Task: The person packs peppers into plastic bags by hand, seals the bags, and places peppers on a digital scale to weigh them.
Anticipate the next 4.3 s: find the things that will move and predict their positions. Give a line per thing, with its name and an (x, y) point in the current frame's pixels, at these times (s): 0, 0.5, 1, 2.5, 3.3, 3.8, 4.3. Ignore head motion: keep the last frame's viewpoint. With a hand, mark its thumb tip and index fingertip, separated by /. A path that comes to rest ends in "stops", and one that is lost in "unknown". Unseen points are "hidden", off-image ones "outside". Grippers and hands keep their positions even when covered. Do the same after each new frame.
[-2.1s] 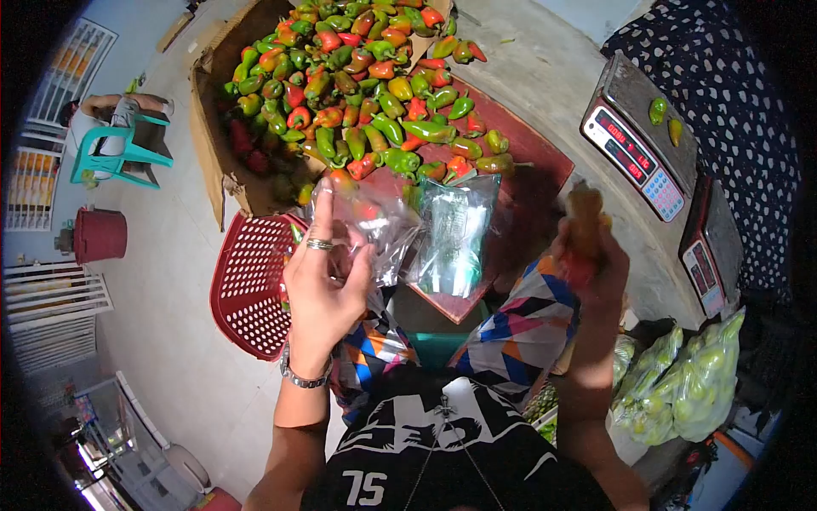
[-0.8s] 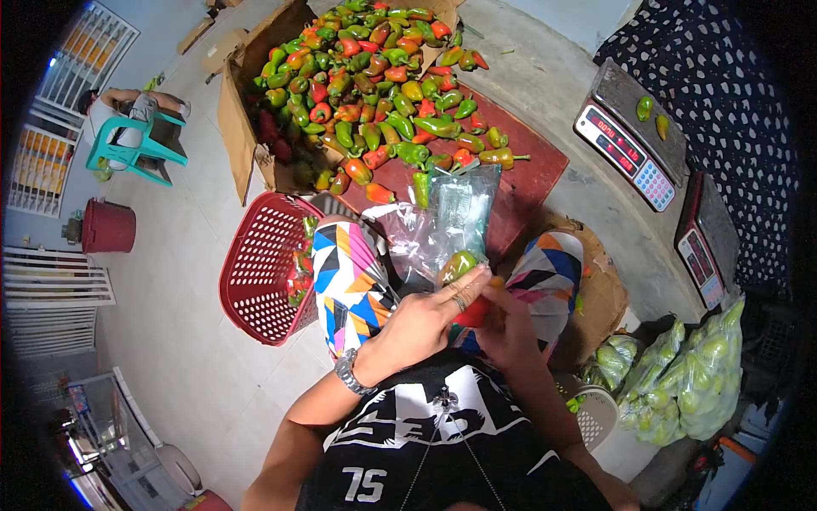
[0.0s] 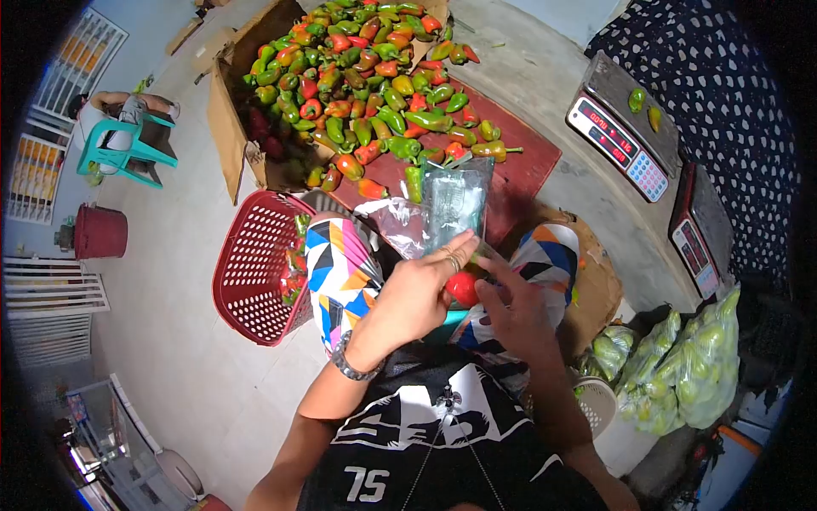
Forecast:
clear plastic bag: (440, 249) (444, 255) (441, 236) (432, 138) (427, 137) (424, 194) (436, 225)
handful of red and green peppers: (462, 286) (445, 229) (440, 197) (425, 130) (418, 135) hidden hidden
pair of green peppers: (645, 109) (645, 109) (645, 109) (640, 100) (609, 81) (463, 190) (435, 229)
left hand: (437, 290)/(477, 238) (416, 219)/(460, 164) (399, 195)/(465, 132) (367, 168)/(407, 87) (384, 167)/(413, 94) (425, 223)/(426, 141) (428, 249)/(434, 167)
right hand: (482, 281)/(483, 263) (470, 228)/(470, 212) (465, 192)/(484, 182) (634, 98)/(647, 105) (631, 73)/(608, 71) (506, 168)/(467, 152) (457, 224)/(447, 195)

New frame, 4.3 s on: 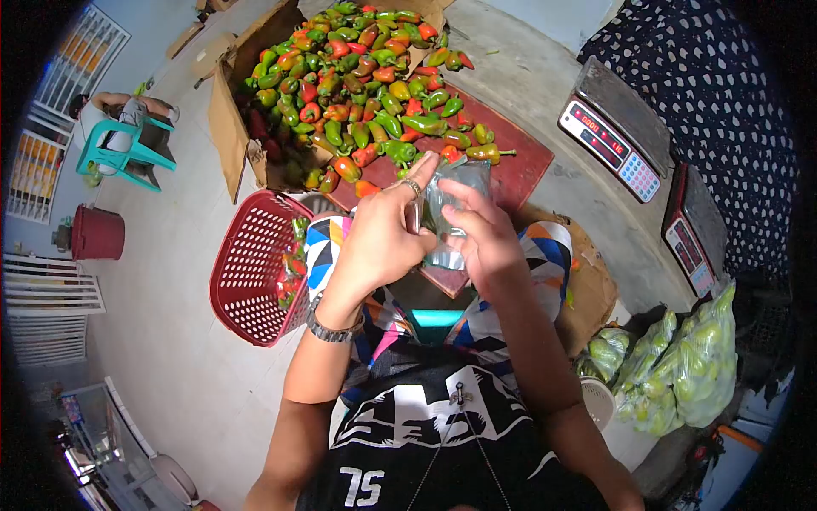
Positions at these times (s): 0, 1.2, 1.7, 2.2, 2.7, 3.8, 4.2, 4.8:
clear plastic bag: (431, 217) (437, 247) (435, 270) (432, 280) (400, 293) (479, 294) (540, 230) (418, 295)
handful of red and green peppers: hidden (445, 251) (422, 280) (412, 300) (378, 303) (475, 329) (540, 220) (396, 305)
pair of green peppers: (430, 220) (440, 253) (439, 275) (432, 291) (402, 296) (470, 278) (554, 238) (422, 281)
left hand: (423, 241)/(430, 162) (454, 233)/(443, 173) (466, 243)/(471, 250) (449, 240)/(446, 263) (434, 252)/(428, 276) (463, 211)/(464, 216) (483, 194)/(488, 201) (459, 219)/(462, 220)
right hand: (451, 215)/(441, 190) (389, 164)/(386, 166) (451, 134)/(446, 171) (505, 145)/(543, 121) (452, 267)/(463, 256) (441, 228)/(430, 248) (464, 226)/(445, 250) (453, 224)/(445, 241)

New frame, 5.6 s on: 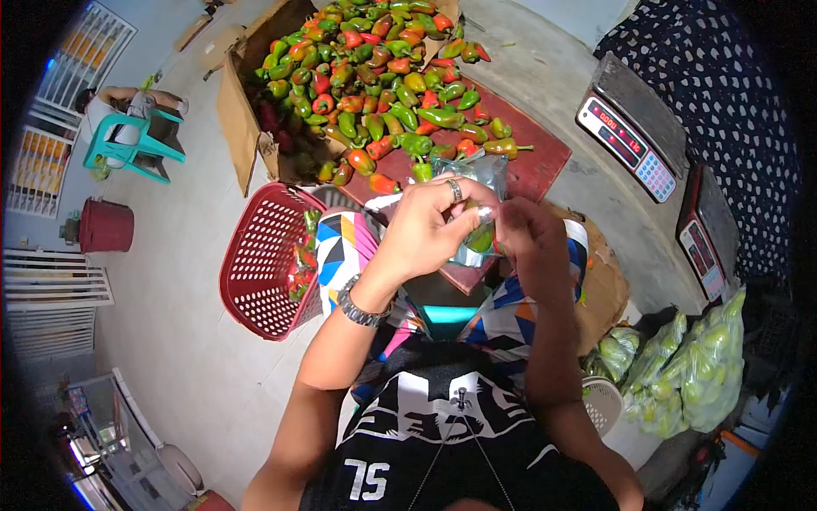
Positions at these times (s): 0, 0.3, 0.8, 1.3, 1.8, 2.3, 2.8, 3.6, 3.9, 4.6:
clear plastic bag: (475, 240) (464, 255) (456, 249) (456, 261) (444, 228) (446, 238) (445, 249) (449, 260) (451, 278) (450, 237)
handful of red and green peppers: (456, 269) (470, 255) (467, 257) (465, 259) hidden hidden hidden hidden (451, 287) hidden
pair of green peppers: (479, 239) (457, 259) (454, 248) (453, 266) hidden hidden hidden (450, 263) (453, 278) hidden
left hand: (476, 214)/(484, 207) (466, 224)/(472, 214) (446, 230)/(449, 219) (445, 238)/(451, 226) (444, 227)/(447, 216) (443, 232)/(443, 223) (443, 227)/(448, 220) (446, 251)/(449, 242) (451, 248)/(453, 243) (448, 238)/(453, 240)
right hand: (498, 210)/(494, 227) (495, 236)/(481, 211) (459, 242)/(463, 228) (460, 226)/(465, 237) (451, 235)/(459, 221) (452, 235)/(459, 224) (448, 237)/(454, 226) (455, 247)/(458, 242) stops

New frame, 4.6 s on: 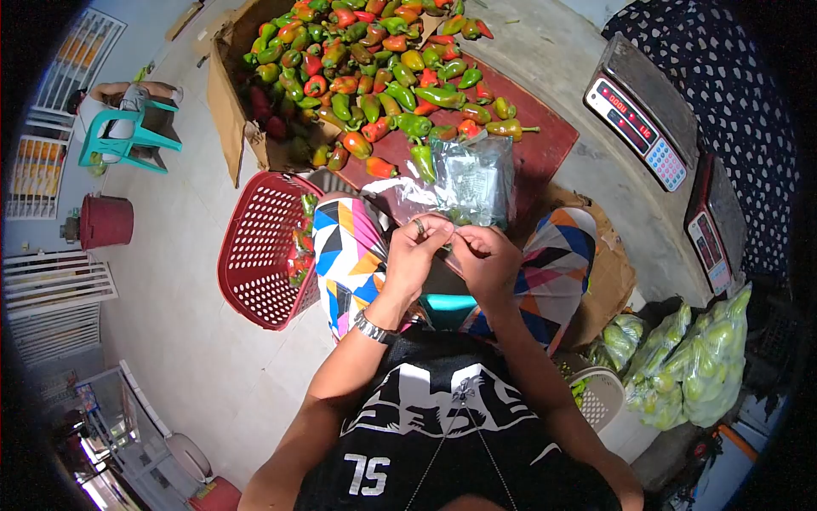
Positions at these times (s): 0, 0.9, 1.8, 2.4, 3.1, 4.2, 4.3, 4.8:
clear plastic bag: (449, 227) (457, 259) (273, 228) (302, 246) stops
handful of red and green peppers: hidden (454, 266) (269, 225) hidden hidden hidden hidden hidden
pair of green peppers: hidden (449, 264) (276, 226) hidden hidden hidden hidden hidden
clear plastic bag: hidden hidden (469, 188) (461, 194) (502, 194) (461, 220) (448, 228) (445, 255)
left hand: (448, 227)/(453, 230) (460, 244)/(459, 226) (263, 237)/(266, 229) (339, 482)/(383, 473) (449, 177)/(449, 142) (439, 202)/(431, 203) (444, 216)/(435, 216) (416, 258)/(407, 254)
right hand: (454, 237)/(462, 232) (462, 225)/(467, 225) (475, 205)/(490, 177) (472, 178)/(477, 167) (549, 164)/(547, 161) (486, 214)/(504, 206) (450, 216)/(458, 211) (464, 256)/(477, 257)

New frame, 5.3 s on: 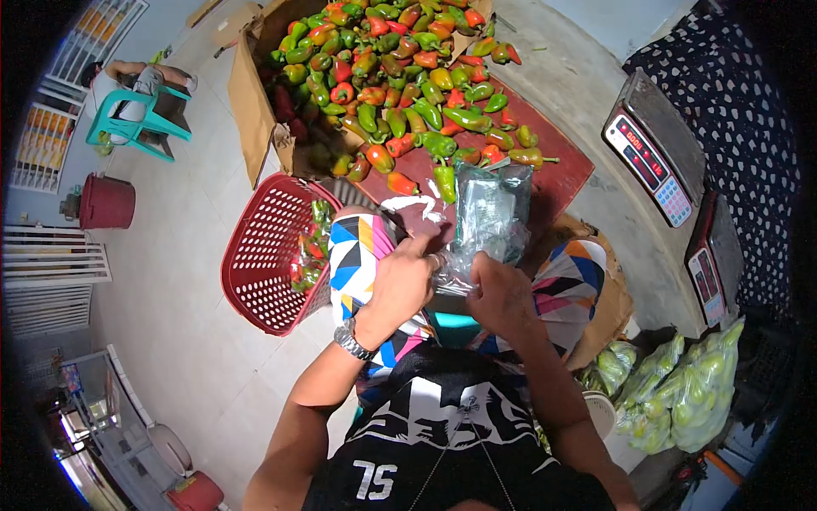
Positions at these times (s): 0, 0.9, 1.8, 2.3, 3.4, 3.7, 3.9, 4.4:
clear plastic bag: (462, 262) (418, 225) (412, 233) (412, 234) (429, 230) stops
handful of green peppers: hidden hidden (395, 122) (401, 111) (681, 141) (674, 133) (675, 133) (676, 141)
left hand: (423, 275)/(439, 259) (381, 259)/(389, 205) (385, 241)/(390, 213) (383, 240)/(391, 215) (392, 243)/(404, 212) (391, 241)/(405, 211) (392, 241)/(404, 212) (398, 236)/(408, 207)
right hand: (475, 284)/(480, 273) (449, 213)/(453, 208) (386, 114)/(411, 103) (395, 105)/(400, 111) (675, 130)/(676, 133) (670, 126)/(671, 123) (672, 124)/(673, 125) (668, 123)/(671, 138)

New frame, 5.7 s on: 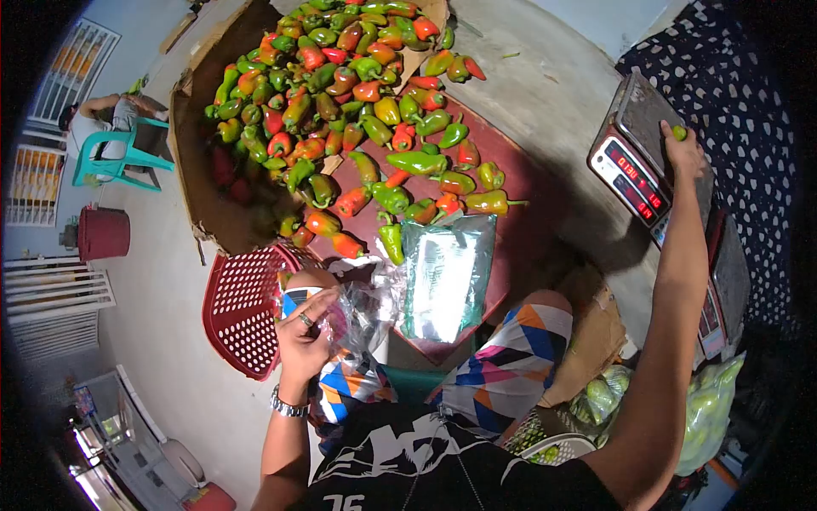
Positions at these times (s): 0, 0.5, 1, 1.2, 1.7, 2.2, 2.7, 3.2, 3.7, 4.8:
clear plastic bag: (365, 304) (349, 308) (330, 315) (334, 311) (337, 311) (325, 322) (326, 320) (319, 334) (315, 332) (322, 334)
left hand: (326, 325)/(335, 298) (315, 323)/(318, 300) (301, 324)/(302, 301) (302, 324)/(302, 301) (304, 323)/(305, 302) (301, 327)/(301, 303) (301, 324)/(300, 305) (300, 324)/(301, 306) (297, 326)/(297, 306) (305, 328)/(303, 310)
right hand: (665, 122)/(693, 127) (463, 111)/(470, 111) (268, 139)/(271, 110) (267, 137)/(277, 103) (289, 105)/(274, 114) (237, 171)/(235, 154) (257, 186)/(246, 166) (230, 200)/(222, 175) (244, 194)/(230, 162) (233, 199)/(216, 171)

